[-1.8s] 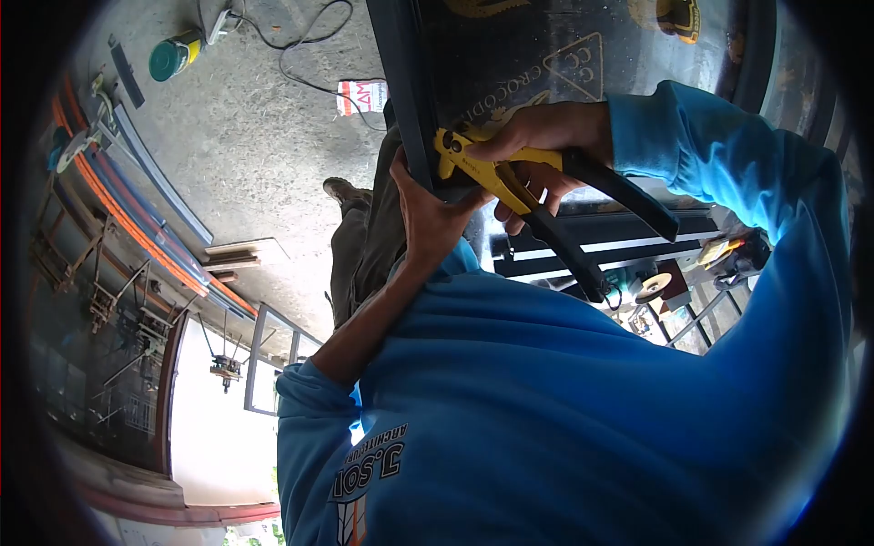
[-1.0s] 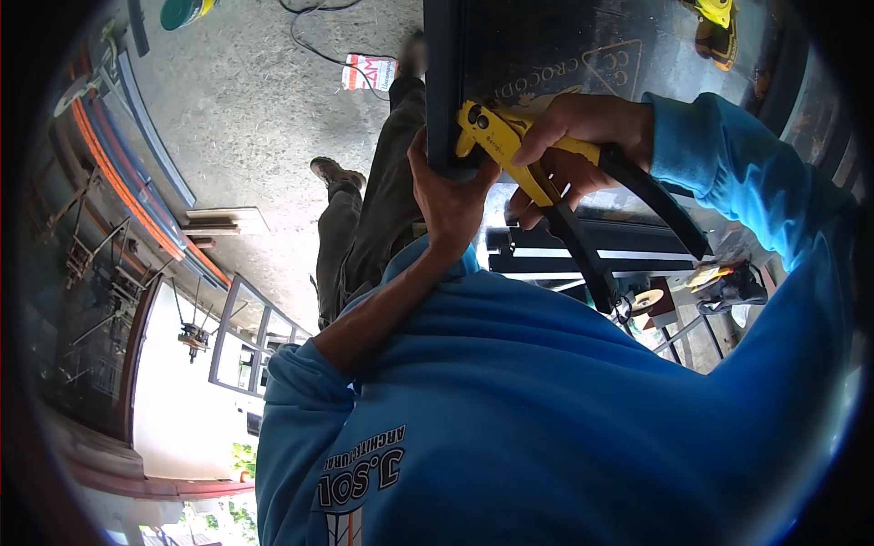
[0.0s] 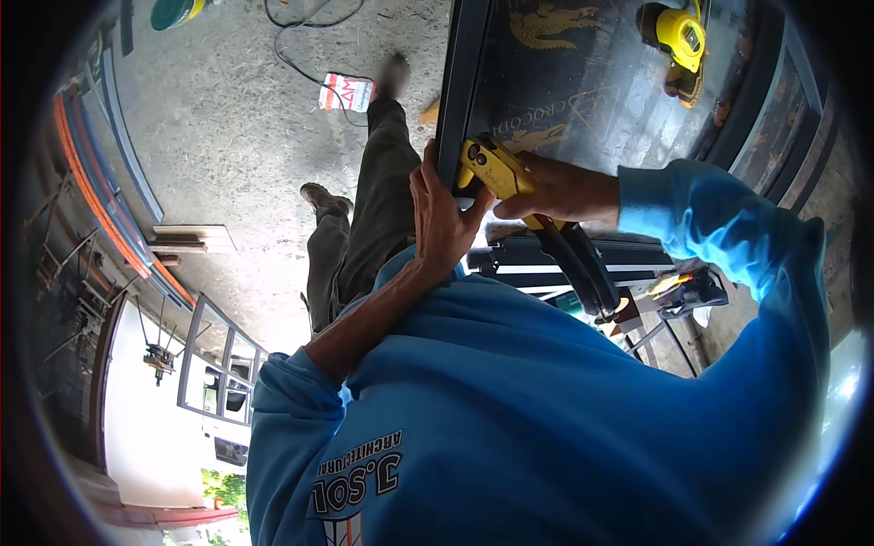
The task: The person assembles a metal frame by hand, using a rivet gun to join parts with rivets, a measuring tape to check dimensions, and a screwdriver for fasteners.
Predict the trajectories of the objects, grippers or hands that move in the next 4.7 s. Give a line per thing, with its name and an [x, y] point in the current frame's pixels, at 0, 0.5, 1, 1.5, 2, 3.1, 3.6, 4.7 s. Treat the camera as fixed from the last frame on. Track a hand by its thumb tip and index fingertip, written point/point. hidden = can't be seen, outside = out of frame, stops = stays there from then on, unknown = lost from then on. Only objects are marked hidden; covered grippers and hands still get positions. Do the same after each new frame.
yellow hand rivet gun with black handles: [526, 198] [523, 189] [516, 208] [575, 175] [329, 281] [505, 403] [474, 415] [546, 250]
silver blind rivet: hidden hidden hidden hidden hidden [551, 379] [508, 413] hidden
left hand: [494, 192]/[429, 142] [493, 195]/[426, 145] [491, 195]/[427, 144] [454, 227]/[402, 150] [242, 150]/[241, 148] [554, 382]/[559, 375] [508, 423]/[512, 413] [464, 211]/[438, 153]
right hand: [507, 217]/[508, 202] [507, 192]/[510, 207] [502, 222]/[502, 226] [551, 213]/[555, 208] [337, 304]/[337, 299] [487, 412]/[500, 394] [448, 426]/[455, 406] [581, 224]/[548, 197]

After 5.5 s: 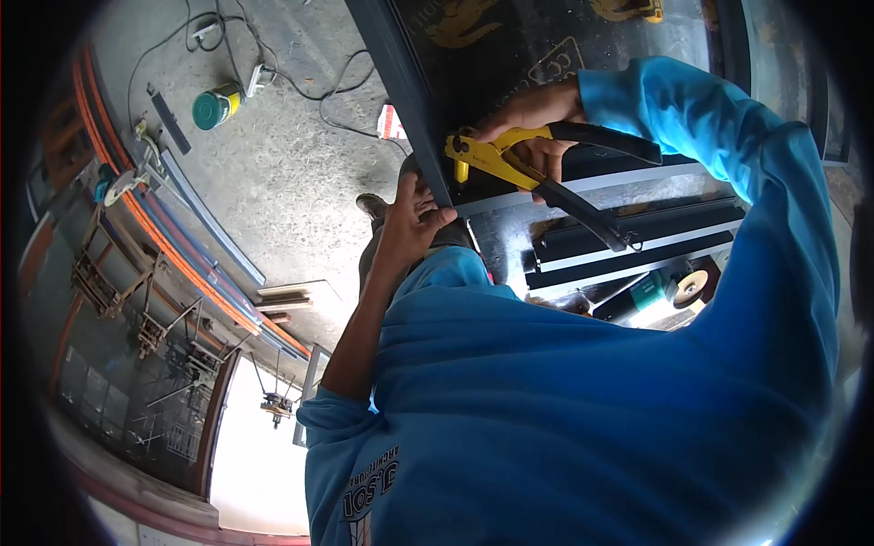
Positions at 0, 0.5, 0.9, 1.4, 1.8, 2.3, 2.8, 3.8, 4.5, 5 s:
yellow hand rivet gun with black handles: [519, 158] [505, 185] [479, 172] [472, 177] [475, 115] [370, 273] [584, 305] hidden hidden hidden
left hand: [456, 211]/[429, 170] [593, 284]/[654, 243] [571, 259]/[613, 252] [580, 270]/[599, 191] [507, 285]/[528, 289] [297, 243]/[288, 234] [291, 227]/[285, 217] [190, 30]/[197, 32] unknown
right hand: [482, 160]/[464, 150] [480, 172]/[474, 178] [493, 207]/[492, 210] [490, 186]/[495, 189] [455, 183]/[456, 152] [373, 307]/[396, 247] [557, 282]/[567, 279] outside outside unknown

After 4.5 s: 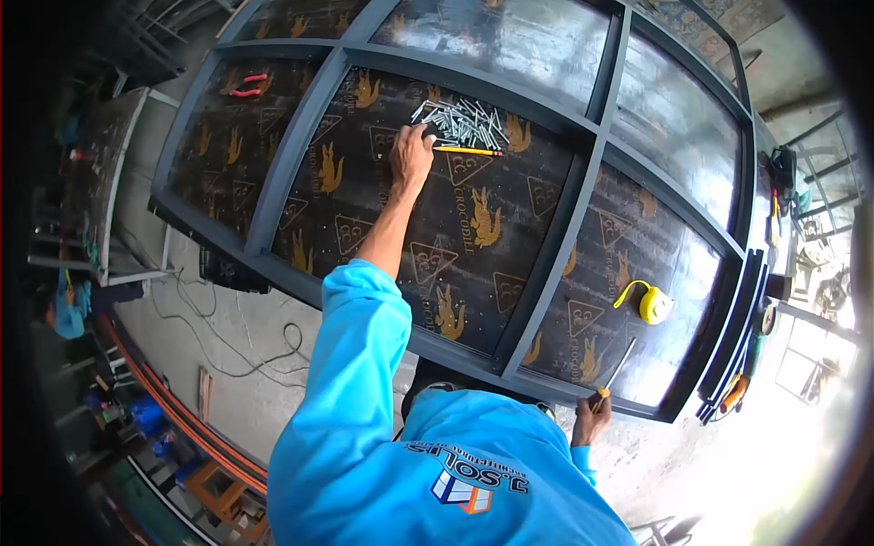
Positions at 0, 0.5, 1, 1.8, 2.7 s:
screwdriver with yellow and black handle: [606, 388] [581, 394] [541, 432] [463, 442] [390, 502]
small metal screws: hidden [434, 115] [404, 145] [408, 164] [421, 452]
left hand: [428, 137]/[423, 130] [432, 117]/[434, 114] [404, 145]/[409, 140] [410, 169]/[408, 163] [423, 447]/[428, 446]
right hand: [585, 398]/[592, 397] [555, 399]/[560, 406] [516, 432]/[521, 438] [441, 438]/[451, 440] [378, 510]/[396, 500]

